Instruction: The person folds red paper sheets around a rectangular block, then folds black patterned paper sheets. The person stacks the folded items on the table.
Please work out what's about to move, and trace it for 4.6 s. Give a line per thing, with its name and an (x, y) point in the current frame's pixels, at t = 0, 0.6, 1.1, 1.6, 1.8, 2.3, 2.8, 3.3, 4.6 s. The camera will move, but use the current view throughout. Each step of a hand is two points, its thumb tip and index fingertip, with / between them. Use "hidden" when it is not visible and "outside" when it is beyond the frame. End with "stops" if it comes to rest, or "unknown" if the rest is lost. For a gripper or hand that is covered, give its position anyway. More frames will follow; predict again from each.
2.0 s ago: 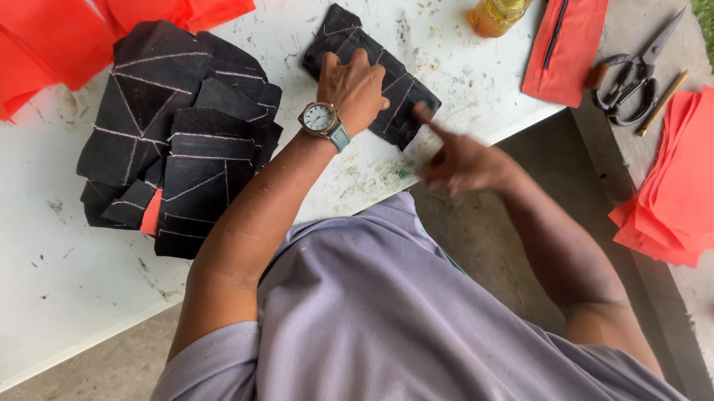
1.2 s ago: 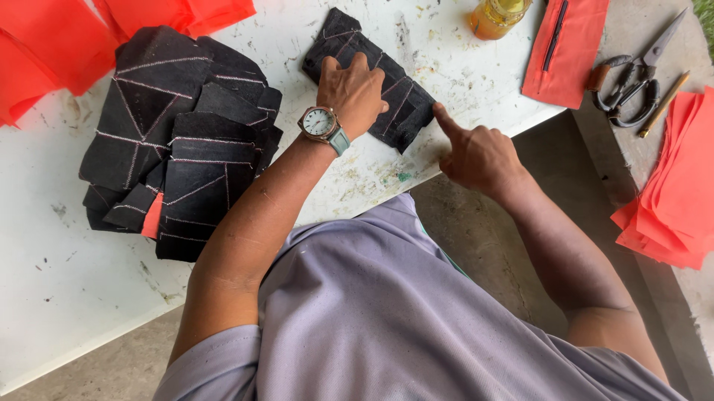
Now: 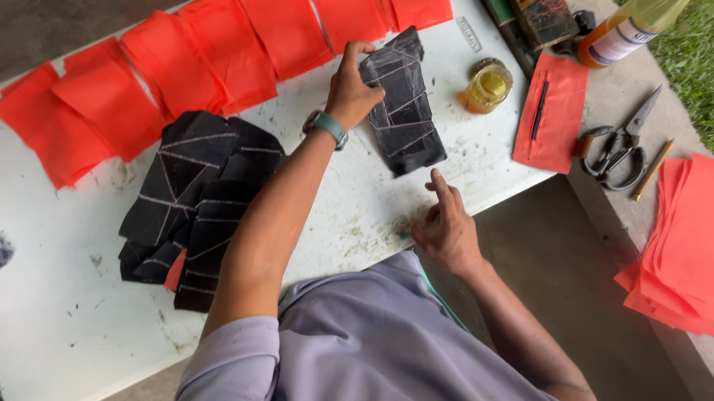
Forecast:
black stitched leather panel: (403, 104) (415, 90) stops
black stitched leather panel: (216, 247) (216, 247) (216, 247) (237, 257) (292, 229) (341, 186) (342, 185) (328, 176) (333, 175)
left hand: (380, 94)/(370, 56) (394, 38)/(383, 12) (198, 214)/(158, 195) (245, 260)/(215, 236) (257, 253)/(254, 253) (338, 240)/(324, 255) (337, 226)/(335, 236) (301, 201)/(325, 193) (299, 194)/(307, 178)
right hand: (416, 226)/(438, 168) (417, 212)/(430, 172) (378, 224)/(374, 183) (337, 235)/(332, 182) (354, 202)/(365, 154) (392, 212)/(392, 130) (391, 202)/(390, 129) (389, 198)/(373, 137) (391, 190)/(384, 131)

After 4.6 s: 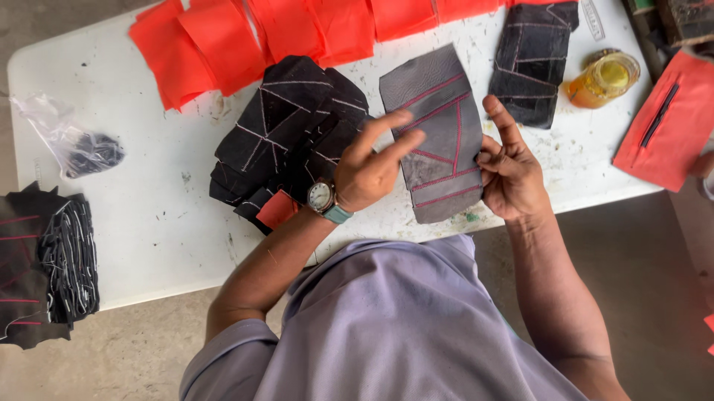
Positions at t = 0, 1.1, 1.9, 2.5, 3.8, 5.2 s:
black stitched leather panel: (435, 134) (413, 147) (428, 158) (475, 182) (489, 166) (487, 167)
left hand: (399, 145)/(414, 129) (367, 112)/(375, 111) (399, 124)/(404, 106) (415, 217)/(438, 211) (452, 186)/(478, 166) (450, 187)/(476, 167)
right hand: (484, 163)/(491, 102) (458, 172)/(459, 121) (464, 174)/(466, 122) (603, 112)/(618, 73) (476, 273)/(465, 213) (551, 202)/(553, 165)

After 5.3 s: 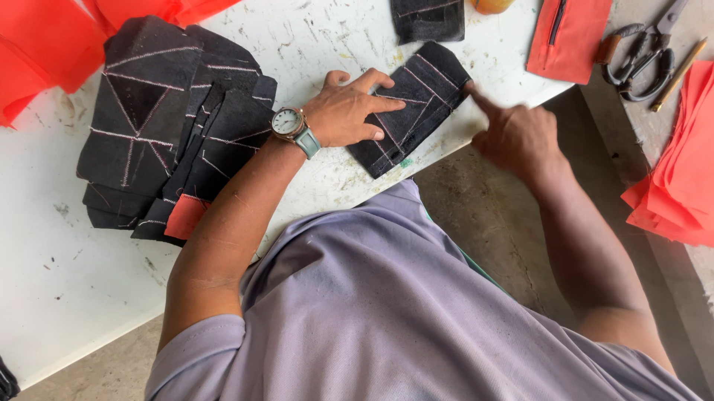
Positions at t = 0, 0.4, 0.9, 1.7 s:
black stitched leather panel: (407, 109) (412, 112) (351, 101) (357, 67)
left hand: (379, 141)/(400, 113) (382, 139)/(402, 110) (370, 120)/(343, 106) (369, 111)/(373, 75)
right hand: (483, 140)/(466, 92) (433, 179)/(413, 145) (526, 22)/outside (458, 156)/(442, 79)

